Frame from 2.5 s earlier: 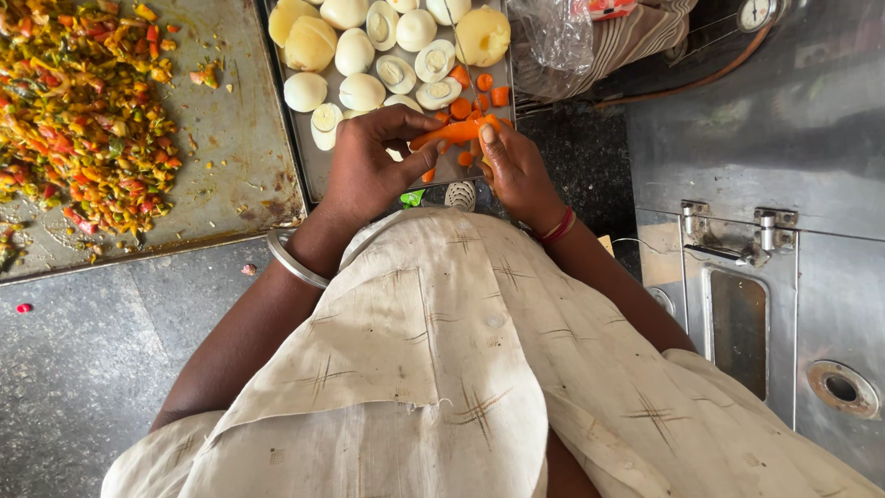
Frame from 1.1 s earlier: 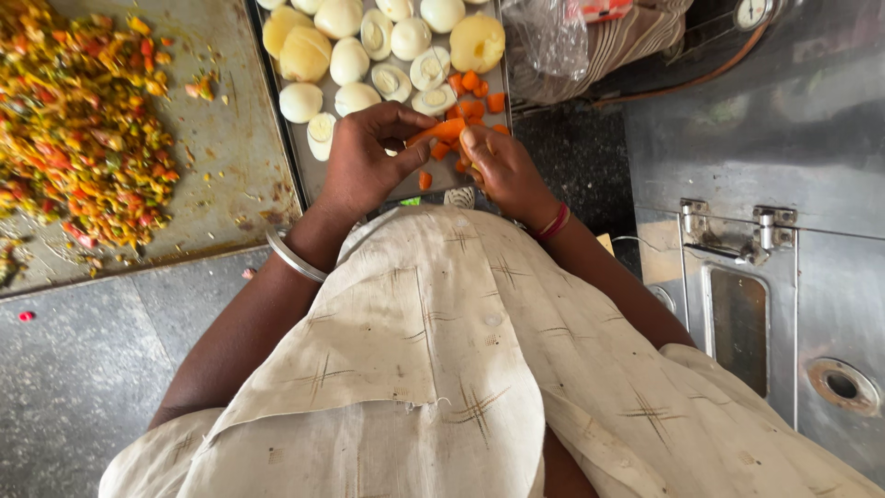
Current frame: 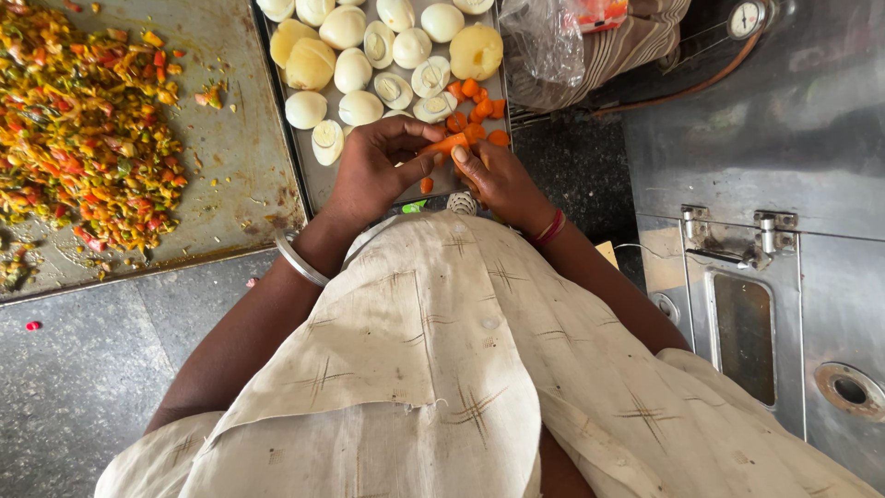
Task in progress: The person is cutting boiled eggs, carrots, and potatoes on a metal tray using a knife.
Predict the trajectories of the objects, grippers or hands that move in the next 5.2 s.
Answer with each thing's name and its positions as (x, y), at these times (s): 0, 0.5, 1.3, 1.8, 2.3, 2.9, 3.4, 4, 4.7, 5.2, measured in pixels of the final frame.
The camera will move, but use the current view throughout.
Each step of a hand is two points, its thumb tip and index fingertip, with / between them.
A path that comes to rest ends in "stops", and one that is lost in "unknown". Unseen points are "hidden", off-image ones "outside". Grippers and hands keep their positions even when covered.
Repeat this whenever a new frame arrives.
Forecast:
long knife with yellow and blue handle: (451, 100) (446, 103) (446, 104) (439, 96) (445, 102) (434, 105) (435, 109) (431, 111) (498, 100) (502, 71)
left hand: (435, 163)/(437, 136) (442, 161)/(439, 148) (440, 159)/(432, 147) (443, 161)/(434, 147) (440, 158)/(430, 142) (447, 162)/(438, 150) (442, 160)/(432, 146) (447, 163)/(434, 152) (396, 127)/(389, 122) (364, 88)/(359, 101)
right hand: (459, 152)/(460, 177) (457, 152)/(442, 168) (454, 157)/(444, 164) (459, 148)/(445, 169) (450, 156)/(445, 165) (460, 149)/(449, 171) (459, 153)/(442, 168) (456, 155)/(445, 174) (509, 128)/(489, 169) (521, 113)/(498, 141)

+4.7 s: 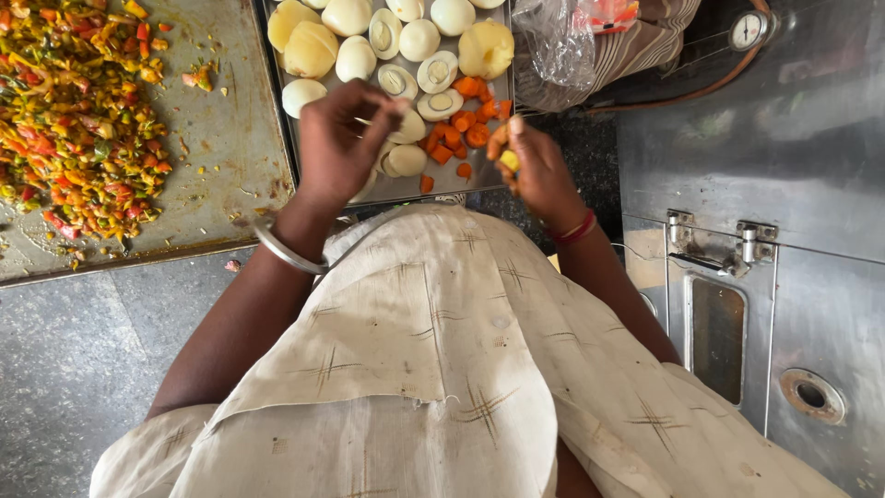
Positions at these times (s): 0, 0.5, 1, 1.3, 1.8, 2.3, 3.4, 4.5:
long knife with yellow and blue handle: (509, 89) (516, 58) (515, 40) (506, 34) (537, 34) (531, 36) (530, 54) (535, 57)
large peeled boiled potato: (485, 48) (485, 48) (485, 48) (485, 48) (485, 48) (485, 48) (485, 48) (468, 36)
left hand: (404, 111)/(397, 105) (374, 68)/(367, 81) outside outside (277, 50)/(268, 41) (332, 98)/(291, 27) (429, 76)/(423, 8) (469, 80)/(462, 13)
right hand: (519, 118)/(495, 160) (534, 104)/(507, 132) (528, 103)/(510, 123) (514, 110)/(500, 119) (531, 95)/(520, 105) (526, 94)/(520, 110) (528, 121)/(517, 126) (541, 123)/(527, 126)

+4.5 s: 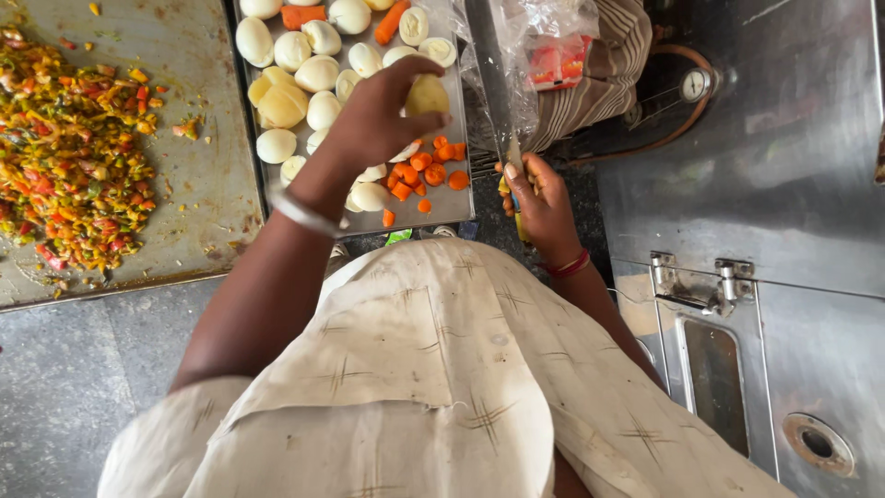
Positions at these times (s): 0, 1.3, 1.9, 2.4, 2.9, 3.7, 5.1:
long knife with yellow and blue handle: (501, 113) (359, 130) (361, 128) (347, 128) (330, 141) (340, 155) (351, 140)
large peeled boiled potato: (426, 98) (281, 151) (237, 154) (201, 166) (228, 171) (258, 168) (252, 163)
left hand: (442, 132)/(436, 78) (280, 99)/(358, 103) (315, 111)/(354, 99) (324, 113)/(339, 96) (308, 115)/(335, 105) (317, 126)/(337, 107) (239, 114)/(346, 97)
right hand: (508, 169)/(497, 172) (418, 202)/(404, 157) (409, 209)/(430, 206) (402, 206)/(419, 192) (392, 211)/(404, 185) (399, 213)/(405, 181) (400, 207)/(408, 201)

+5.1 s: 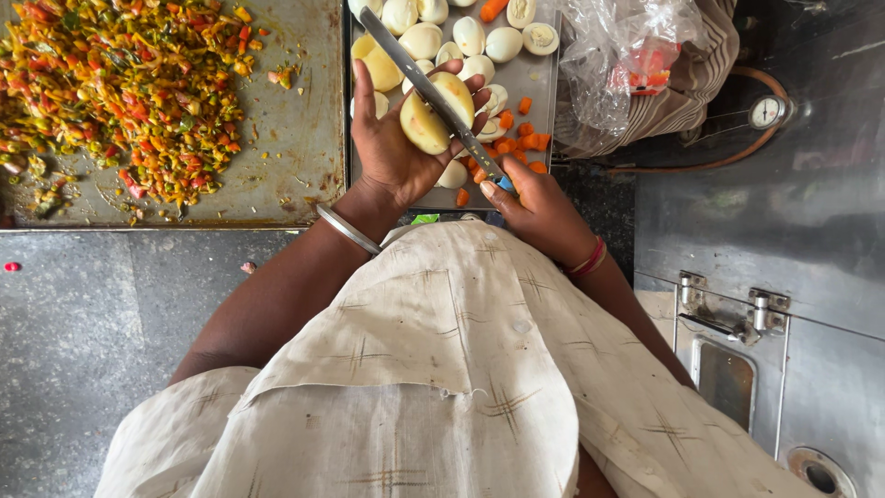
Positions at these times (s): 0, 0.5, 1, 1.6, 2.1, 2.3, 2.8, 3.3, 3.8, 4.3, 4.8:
long knife with yellow and blue handle: (445, 111) (442, 109) (445, 108) (502, 110) (470, 98) (444, 105) (460, 93) (441, 153) (448, 168) (443, 166) (440, 168)
large peeled boiled potato: (436, 113) (434, 113) (440, 117) (440, 118) (437, 121) (436, 120) (438, 129) (456, 161) (468, 176) stops
left hand: (346, 64)/(453, 64) (336, 62)/(460, 57) (354, 63)/(456, 59) (362, 60)/(455, 69) (365, 66)/(453, 67) (366, 66)/(453, 69) (402, 76)/(456, 91) (430, 71)/(494, 139) (448, 94)/(500, 156) (434, 94)/(503, 158) (412, 92)/(498, 151)
right hand: (483, 187)/(489, 183) (486, 190)/(483, 180) (497, 183)/(487, 187) (530, 166)/(501, 176) (498, 179)/(501, 174) (492, 186)/(504, 176) (497, 181)/(504, 182) (512, 186)/(525, 212) (511, 182)/(527, 211) (498, 179)/(516, 199) (495, 180)/(492, 186)

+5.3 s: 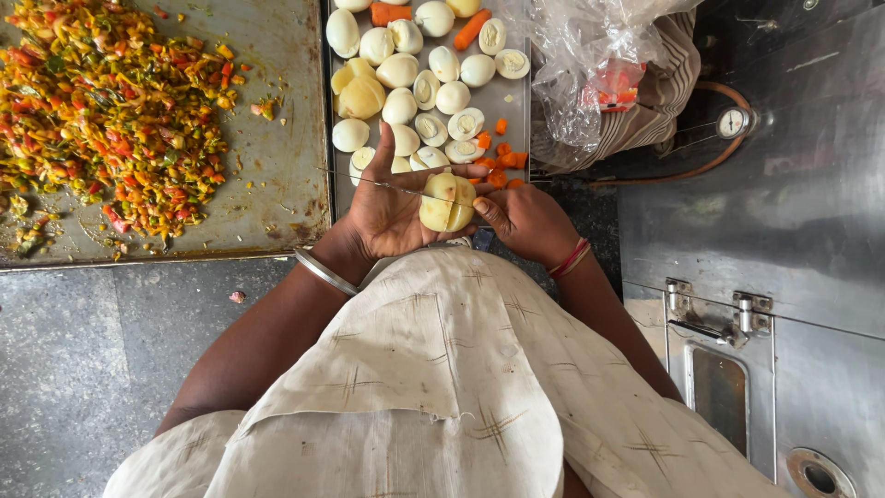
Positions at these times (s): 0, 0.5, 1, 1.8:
left hand: (373, 121)/(480, 172) (384, 123)/(482, 168) (439, 148)/(484, 179) (440, 151)/(474, 165)
right hand: (473, 203)/(475, 207) (480, 203)/(508, 225) (489, 206)/(509, 229) (501, 196)/(499, 220)

